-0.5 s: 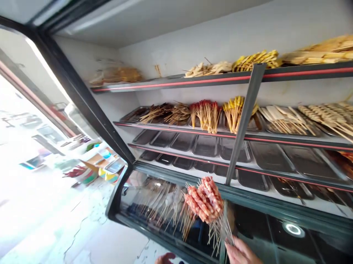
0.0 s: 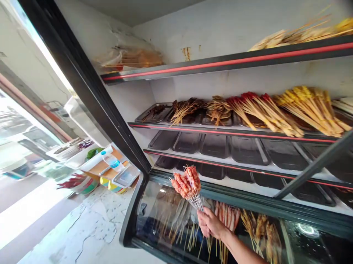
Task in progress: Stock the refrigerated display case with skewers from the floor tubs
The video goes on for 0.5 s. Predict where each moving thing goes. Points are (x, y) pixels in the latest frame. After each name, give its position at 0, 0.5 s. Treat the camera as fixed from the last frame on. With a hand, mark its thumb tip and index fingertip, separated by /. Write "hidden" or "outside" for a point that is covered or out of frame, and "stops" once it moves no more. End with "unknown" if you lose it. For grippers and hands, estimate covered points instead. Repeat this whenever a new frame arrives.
bunch of red meat skewers: (188, 186) (169, 176)
right hand: (197, 210)/(201, 215) (175, 196)/(179, 203)

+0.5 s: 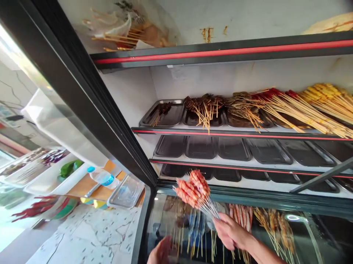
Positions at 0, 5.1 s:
bunch of red meat skewers: (195, 192) (172, 143)
left hand: (166, 243)/(171, 236) (167, 153)/(161, 149)
right hand: (214, 220)/(216, 225) (170, 152)/(173, 153)

